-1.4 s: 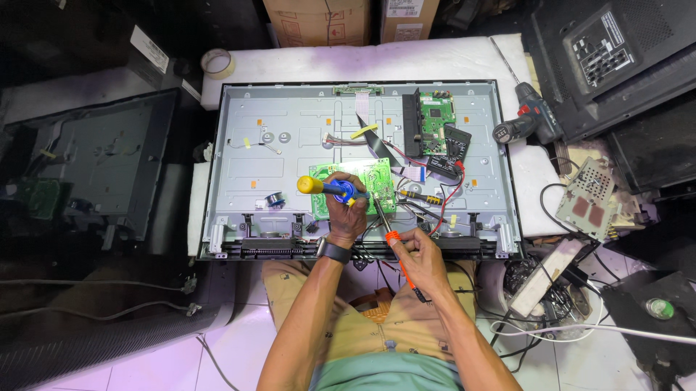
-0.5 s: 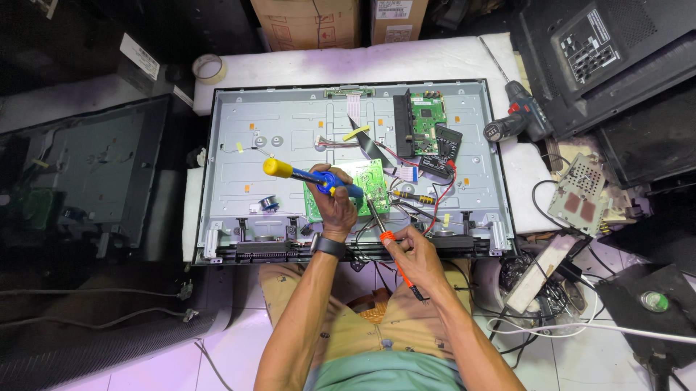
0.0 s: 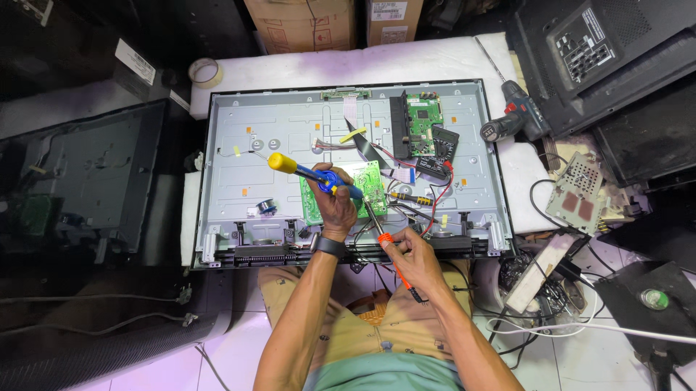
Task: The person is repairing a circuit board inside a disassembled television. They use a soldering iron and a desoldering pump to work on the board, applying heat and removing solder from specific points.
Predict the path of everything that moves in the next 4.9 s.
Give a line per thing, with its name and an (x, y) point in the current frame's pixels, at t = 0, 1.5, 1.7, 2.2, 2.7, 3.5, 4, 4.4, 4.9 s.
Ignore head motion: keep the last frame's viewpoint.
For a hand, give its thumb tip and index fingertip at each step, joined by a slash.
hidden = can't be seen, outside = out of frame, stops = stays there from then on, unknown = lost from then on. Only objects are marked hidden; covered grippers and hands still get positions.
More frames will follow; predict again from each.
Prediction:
orange-handled soldering iron: (386, 242) (431, 279) (432, 283) (436, 309) (418, 293) (394, 248) (393, 250) (390, 247) (386, 244)
blue and yellow desoldering pump: (323, 178) (352, 346) (363, 353) (380, 364) (373, 362) (339, 219) (344, 209) (337, 194) (342, 188)
left hand: (345, 189)/(332, 167) (348, 355)/(345, 339) (361, 364)/(366, 337) (392, 356)/(398, 346) (398, 358)/(411, 327) (353, 233)/(342, 220) (350, 220)/(342, 207) (353, 209)/(340, 194) (354, 202)/(343, 189)
right hand: (389, 245)/(393, 241) (439, 288)/(428, 273) (440, 292)/(426, 283) (444, 316)/(420, 312) (424, 302)/(406, 299) (397, 249)/(391, 258) (395, 254)/(387, 260) (391, 251)/(385, 257) (386, 247)/(382, 255)

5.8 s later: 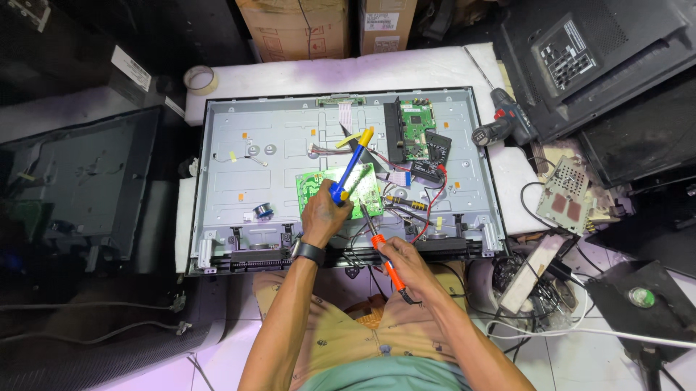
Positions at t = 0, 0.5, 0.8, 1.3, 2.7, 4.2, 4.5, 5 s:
orange-handled soldering iron: (380, 243) (381, 243) (381, 242) (384, 241) (396, 235) (400, 227) (395, 234) (396, 233)
blue and yellow desoldering pump: (337, 190) (339, 190) (339, 189) (331, 198) (332, 196) (320, 196) stops
left hand: (349, 206)/(337, 193) (349, 205)/(338, 192) (351, 205)/(340, 192) (346, 215)/(336, 202) (351, 216)/(328, 191) (351, 215)/(312, 197) stops
right hand: (379, 245)/(377, 255) (381, 243)/(381, 254) (381, 244)/(382, 256) (384, 243)/(387, 255) (397, 236)/(395, 235) (402, 231)/(403, 227) (396, 240)/(399, 235) (398, 242)/(399, 235)

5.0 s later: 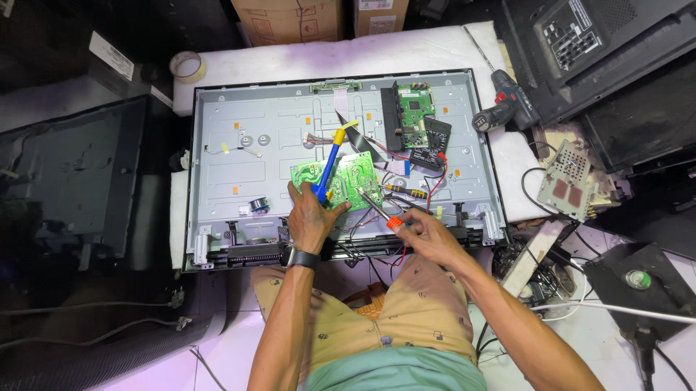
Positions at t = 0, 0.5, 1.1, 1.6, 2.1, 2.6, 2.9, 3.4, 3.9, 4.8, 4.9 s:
orange-handled soldering iron: (396, 224) (394, 228) (402, 218) (410, 212) (400, 232) (399, 230) (393, 230) (392, 228) (384, 234) stops
blue and yellow desoldering pump: (321, 189) (322, 189) (315, 206) (358, 296) (373, 310) (311, 231) (303, 182) (311, 186) (314, 184) (310, 189) (309, 189)
left hand: (351, 207)/(314, 190) (351, 207)/(314, 190) (335, 212)/(312, 208) (354, 307)/(355, 291) (390, 314)/(401, 290) (340, 240)/(324, 225) (327, 179)/(304, 166) (336, 188)/(314, 170) (339, 189)/(317, 170) (335, 192)/(314, 174) (333, 193)/(313, 174)
right hand: (398, 233)/(398, 226) (395, 234)/(397, 227) (403, 227)/(404, 214) (415, 221)/(411, 207) (404, 242)/(402, 228) (399, 237)/(398, 229) (393, 236)/(393, 230) (394, 234)/(393, 228) (384, 239)/(386, 235) stops

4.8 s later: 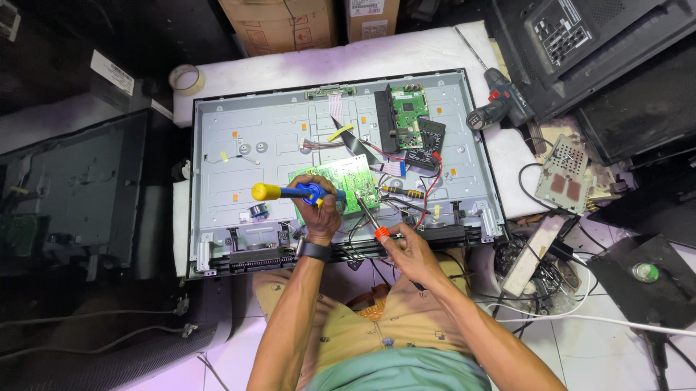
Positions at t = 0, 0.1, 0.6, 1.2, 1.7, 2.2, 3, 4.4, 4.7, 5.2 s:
orange-handled soldering iron: (383, 235) (383, 236) (399, 216) (395, 224) (403, 207) (399, 212) (393, 223) (390, 228) (391, 229) (416, 230)
blue and yellow desoldering pump: (307, 193) (306, 193) (305, 194) (312, 188) (307, 192) (305, 193) (305, 194) (311, 182) (317, 180) (303, 189)
left hand: (330, 196)/(310, 178) (329, 196)/(309, 178) (329, 196)/(310, 178) (337, 191)/(317, 173) (331, 195)/(311, 177) (328, 195)/(309, 178) (329, 196)/(309, 178) (334, 186)/(314, 168) (339, 185)/(320, 168) (333, 188)/(313, 176)
right hand: (383, 241)/(384, 237) (384, 241)/(384, 237) (402, 221)/(402, 212) (399, 231)/(398, 225) (407, 210)/(403, 201) (405, 218)/(399, 207) (395, 230)/(395, 222) (393, 237)/(393, 230) (392, 237)/(393, 230) (418, 238)/(418, 231)

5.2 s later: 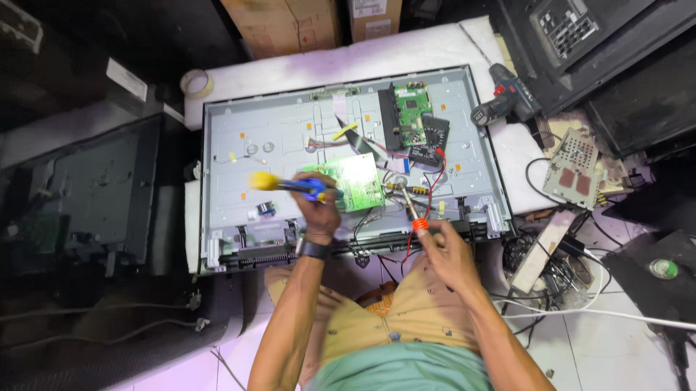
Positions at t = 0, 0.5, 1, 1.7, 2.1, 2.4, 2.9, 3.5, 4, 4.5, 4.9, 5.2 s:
orange-handled soldering iron: (420, 226) (418, 238) (417, 242) (411, 248) (407, 246) (406, 246) (411, 246) (412, 247) (414, 247) (403, 237) (388, 188) (373, 184)
blue and yellow desoldering pump: (307, 187) (297, 194) (296, 197) (294, 196) (292, 206) (295, 206) (305, 213) (326, 227) (321, 218) (326, 186) (334, 202) (333, 201)
left hand: (336, 185)/(317, 174) (326, 211)/(291, 191) (326, 213)/(295, 194) (319, 211)/(291, 193) (315, 216)/(289, 201) (318, 218)/(293, 203) (323, 223)/(307, 213) (335, 239)/(324, 226) (337, 230)/(325, 219) (337, 191)/(330, 186) (350, 214)/(346, 203) (350, 214)/(346, 204)
right hand: (421, 234)/(422, 227) (412, 243)/(412, 245) (414, 248)/(414, 249) (408, 255)/(407, 251) (404, 253)/(404, 251) (402, 254)/(402, 251) (407, 255)/(407, 252) (407, 256)/(408, 254) (410, 255)/(409, 252) (399, 245)/(401, 243) (366, 205)/(381, 193) (355, 201)/(369, 189)

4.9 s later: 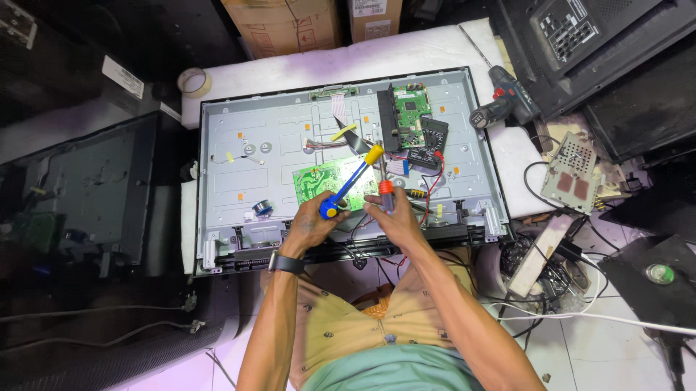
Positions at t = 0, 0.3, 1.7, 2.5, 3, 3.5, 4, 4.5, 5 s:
orange-handled soldering iron: (386, 190) (372, 185) (388, 209) (395, 225) (388, 239) stops
blue and yellow desoldering pump: (332, 203) (331, 202) (331, 179) (332, 188) (337, 189) stops
large green circuit board: (337, 186) (336, 187) (334, 198) stops
left hand: (348, 216)/(344, 205) (348, 215)/(344, 205) (339, 188)/(331, 183) (340, 203)/(334, 192) (344, 209)/(334, 196) (341, 206)/(335, 194) (341, 205)/(335, 194) (343, 206)/(335, 196) (345, 206)/(338, 199)
right hand: (364, 206)/(379, 195) (353, 203)/(368, 191) (374, 219)/(383, 211) (394, 227)/(392, 227) (391, 246)/(392, 240) stops

